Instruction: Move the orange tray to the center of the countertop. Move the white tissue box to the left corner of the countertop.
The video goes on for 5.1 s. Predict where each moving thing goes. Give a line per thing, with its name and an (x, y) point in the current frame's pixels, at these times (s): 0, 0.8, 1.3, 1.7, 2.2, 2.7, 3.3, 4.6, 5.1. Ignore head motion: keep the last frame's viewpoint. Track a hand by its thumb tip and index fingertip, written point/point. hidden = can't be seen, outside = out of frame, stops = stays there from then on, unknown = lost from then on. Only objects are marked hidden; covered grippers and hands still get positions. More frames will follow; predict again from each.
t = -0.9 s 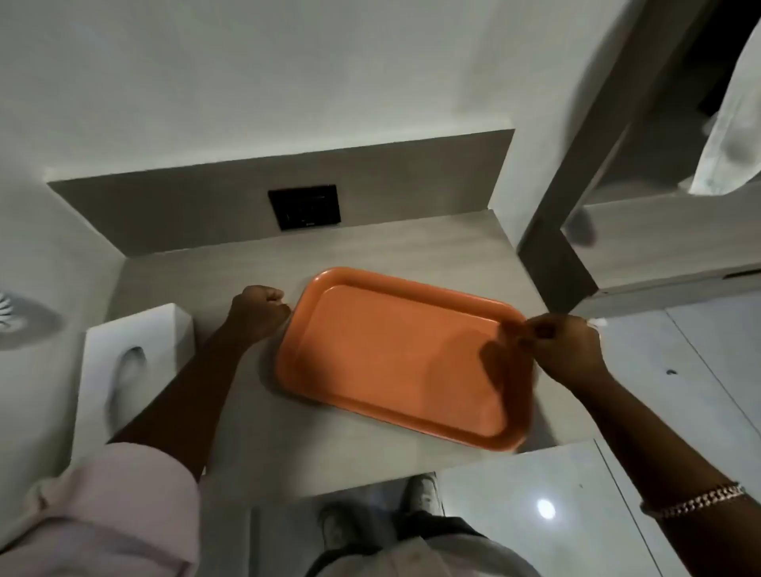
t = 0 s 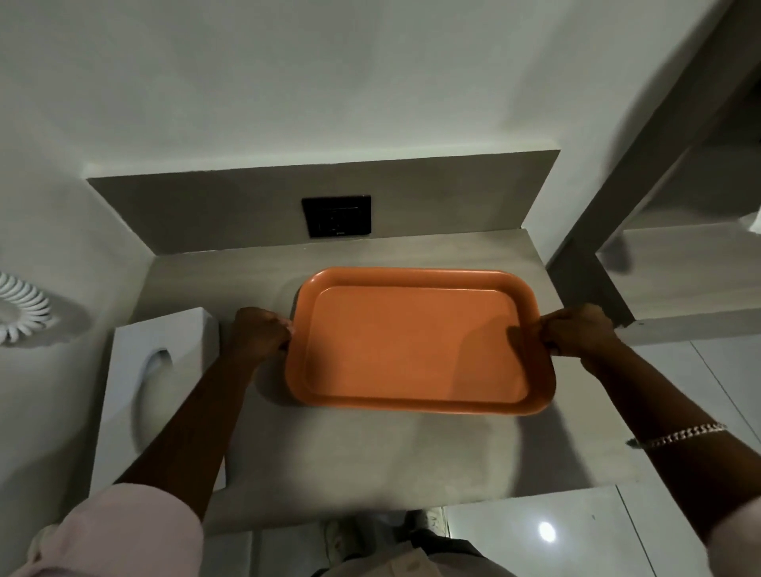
orange plastic tray: (419, 340) (404, 329) (403, 329) (401, 327) (396, 302) (394, 283) stops
white tissue box: (158, 399) (158, 399) (158, 399) (158, 399) (158, 399) (158, 399) (158, 399) (150, 403) (147, 362)
left hand: (288, 334)/(292, 332) (276, 331)/(278, 334) (378, 405)/(359, 353) (379, 412)/(356, 363) (376, 383)/(353, 334) (375, 359)/(353, 312) (343, 360)/(315, 313) (216, 397)/(123, 382) (205, 363)/(119, 337)
right hand: (542, 336)/(540, 333) (506, 303)/(509, 309) (415, 399)/(431, 343) (406, 415)/(422, 367) (404, 376)/(419, 340) (402, 354)/(414, 320) (370, 356)/(379, 309) (244, 434)/(233, 381) (244, 433)/(232, 380)

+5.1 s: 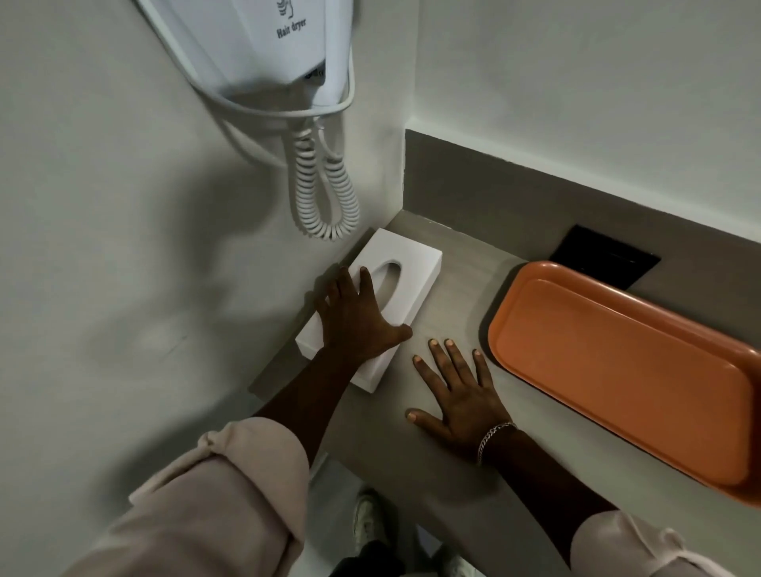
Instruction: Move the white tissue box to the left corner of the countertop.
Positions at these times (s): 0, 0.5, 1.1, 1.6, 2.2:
white tissue box: (376, 301) (380, 280) (376, 279) (381, 265) (391, 242)
left hand: (410, 327)/(363, 268) (409, 305)/(369, 249) (386, 360)/(369, 307) (387, 348)/(371, 294) (398, 313)/(381, 265)
right hand: (410, 407)/(419, 353) (405, 410)/(417, 355) (394, 334)/(397, 281) (397, 327)/(399, 271) (412, 294)/(409, 247)

